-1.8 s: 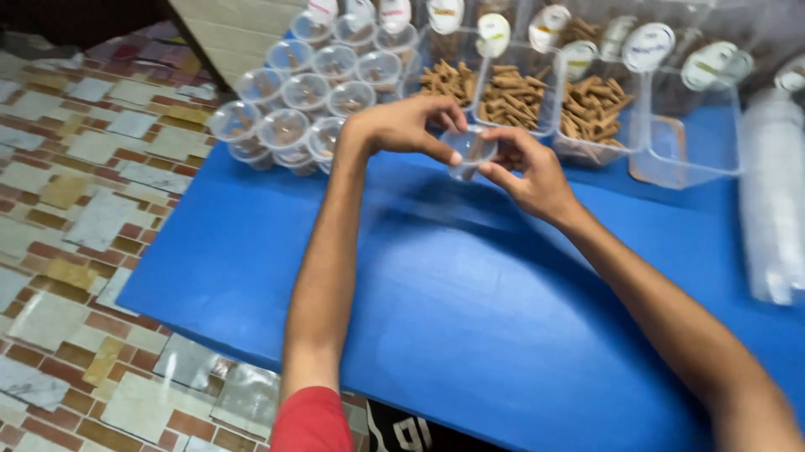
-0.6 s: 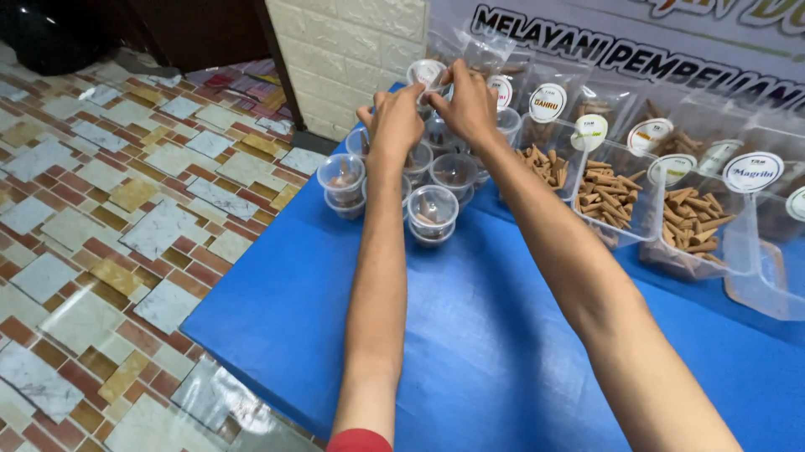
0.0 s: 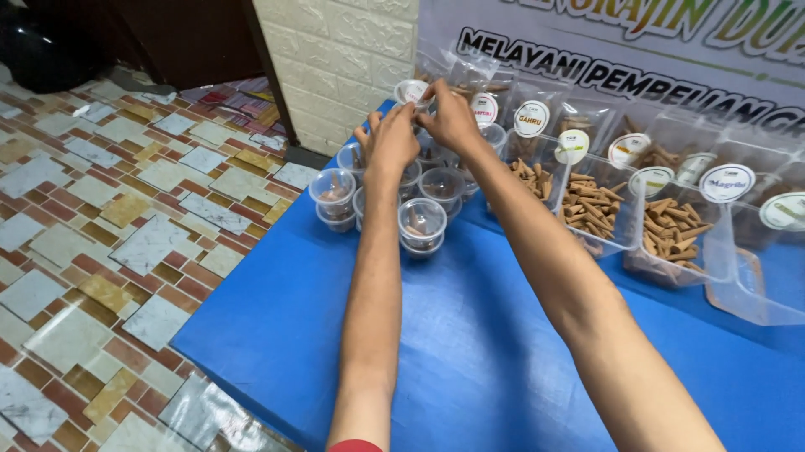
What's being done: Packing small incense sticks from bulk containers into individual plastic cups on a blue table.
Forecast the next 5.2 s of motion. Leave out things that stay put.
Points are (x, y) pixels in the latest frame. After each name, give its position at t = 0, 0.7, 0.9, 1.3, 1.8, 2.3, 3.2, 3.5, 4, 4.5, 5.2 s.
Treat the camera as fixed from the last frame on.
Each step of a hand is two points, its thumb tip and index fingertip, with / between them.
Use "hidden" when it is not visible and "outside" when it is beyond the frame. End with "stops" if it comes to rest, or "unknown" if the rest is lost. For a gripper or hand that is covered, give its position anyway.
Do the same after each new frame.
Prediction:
small clear plastic cup: hidden hidden hidden hidden hidden hidden outside outside (692, 328) (668, 298) (666, 300)
left hand: (402, 132)/(415, 109) (642, 256)/(639, 251) (725, 337)/(729, 327) outside outside outside outside outside (692, 364)/(698, 297) (681, 326)/(661, 271) (676, 326)/(656, 273)
right hand: (416, 117)/(427, 99) (663, 262)/(665, 252) (778, 294)/(782, 288) outside outside outside outside outside (711, 356)/(725, 321) (678, 323)/(691, 284) (699, 321)/(706, 296)

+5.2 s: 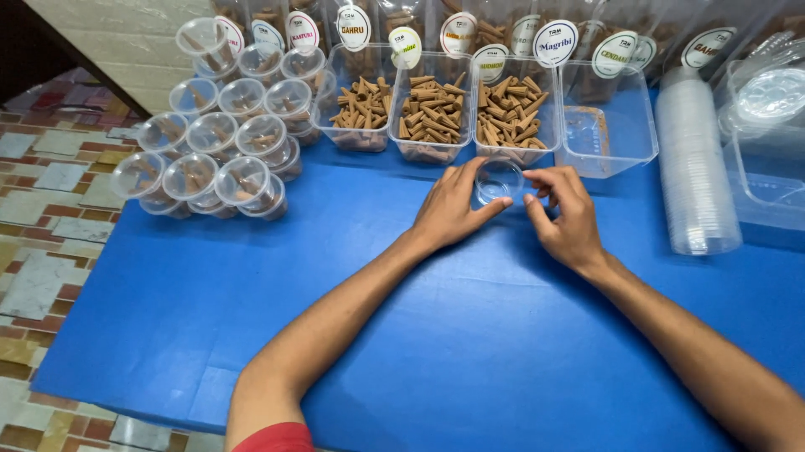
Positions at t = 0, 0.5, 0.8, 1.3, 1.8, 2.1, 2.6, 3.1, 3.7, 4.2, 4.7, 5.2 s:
brown incense cone: hidden hidden hidden hidden (510, 111) (489, 165) hidden hidden (483, 181) stops
left hand: (507, 206)/(487, 159) (508, 198)/(488, 155) (506, 198)/(488, 154) (506, 199)/(488, 153) (506, 200)/(488, 156) (506, 204)/(486, 158) (502, 207)/(480, 171) (506, 201)/(481, 174) (504, 203)/(484, 166) stops
right hand: (526, 194)/(526, 169) (528, 79)/(523, 75) (518, 92)/(515, 83) (514, 94)/(513, 84) (529, 104)/(519, 90) (506, 166)/(501, 165) (495, 182)/(492, 169) (493, 181)/(485, 160) (504, 159)/(498, 151) (510, 95)/(503, 99) (506, 100)/(490, 89) (510, 93)/(508, 89)

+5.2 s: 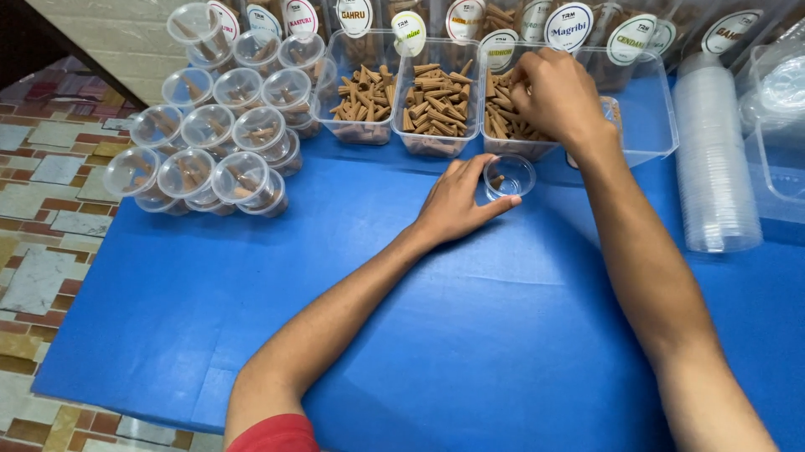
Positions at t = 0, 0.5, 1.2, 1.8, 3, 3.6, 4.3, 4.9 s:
brown incense cone: hidden (516, 144) (493, 174) (493, 174) (502, 172) stops
right hand: (524, 84)/(521, 80) (529, 139)/(520, 137) (508, 178)/(512, 166) (507, 175)/(508, 163) (522, 113)/(527, 114) (515, 98)/(512, 100) (517, 107)/(514, 102) (540, 102)/(536, 93)

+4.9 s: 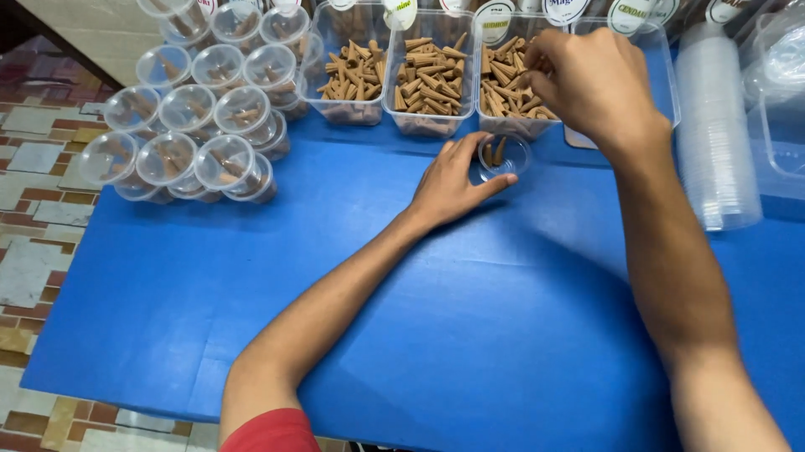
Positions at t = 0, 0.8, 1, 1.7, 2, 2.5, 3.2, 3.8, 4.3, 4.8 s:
brown incense cone: (516, 83) (495, 157) (495, 157) (493, 158) (547, 170) (653, 195) stops
brown incense cone: hidden hidden hidden hidden hidden hidden hidden (504, 123) (489, 157) (488, 157)
right hand: (539, 75)/(535, 65) (516, 158)/(517, 158) (515, 159)/(517, 157) (510, 160)/(517, 155) (507, 160)/(512, 153) (514, 55)/(510, 50) (511, 61)/(506, 60) (518, 118)/(505, 117) (500, 163)/(500, 163) (498, 161)/(498, 163)

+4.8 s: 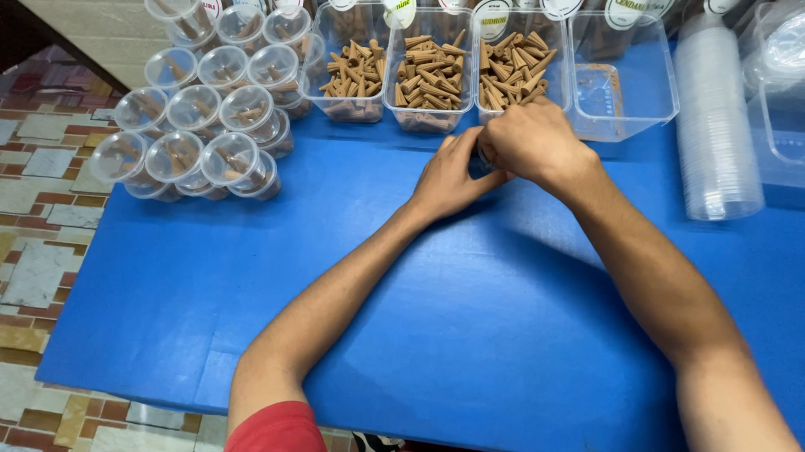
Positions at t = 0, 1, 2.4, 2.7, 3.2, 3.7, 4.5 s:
small clear plastic cup: (492, 153) (553, 172) (656, 177) (654, 178) (655, 181) (644, 179) (644, 181)
brown incense cone: (488, 152) (640, 188) stops
left hand: (513, 174)/(493, 135) (561, 199)/(542, 156) (658, 206)/(640, 156) (659, 209)/(639, 158) (659, 210)/(638, 160) (651, 204)/(629, 161) (649, 207)/(630, 163)
right hand: (498, 156)/(498, 158) (564, 205)/(578, 157) unknown

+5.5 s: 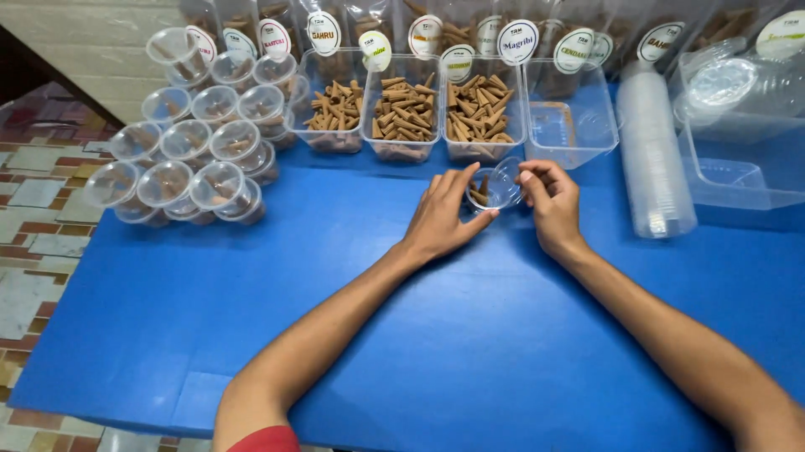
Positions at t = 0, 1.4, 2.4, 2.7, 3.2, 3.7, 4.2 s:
round clear plastic lid: (506, 183) (494, 215) (494, 216) (497, 209) (496, 214) (496, 203) (499, 201)
left hand: (493, 217)/(476, 163) (493, 207)/(499, 195) (496, 209)/(498, 202) (496, 211)/(494, 187) stops
right hand: (528, 171)/(524, 166) (503, 204)/(504, 198) (503, 205)/(505, 200) (511, 196)/(516, 193) (507, 199)/(508, 190) (511, 195)/(512, 188) (516, 190)/(517, 183)

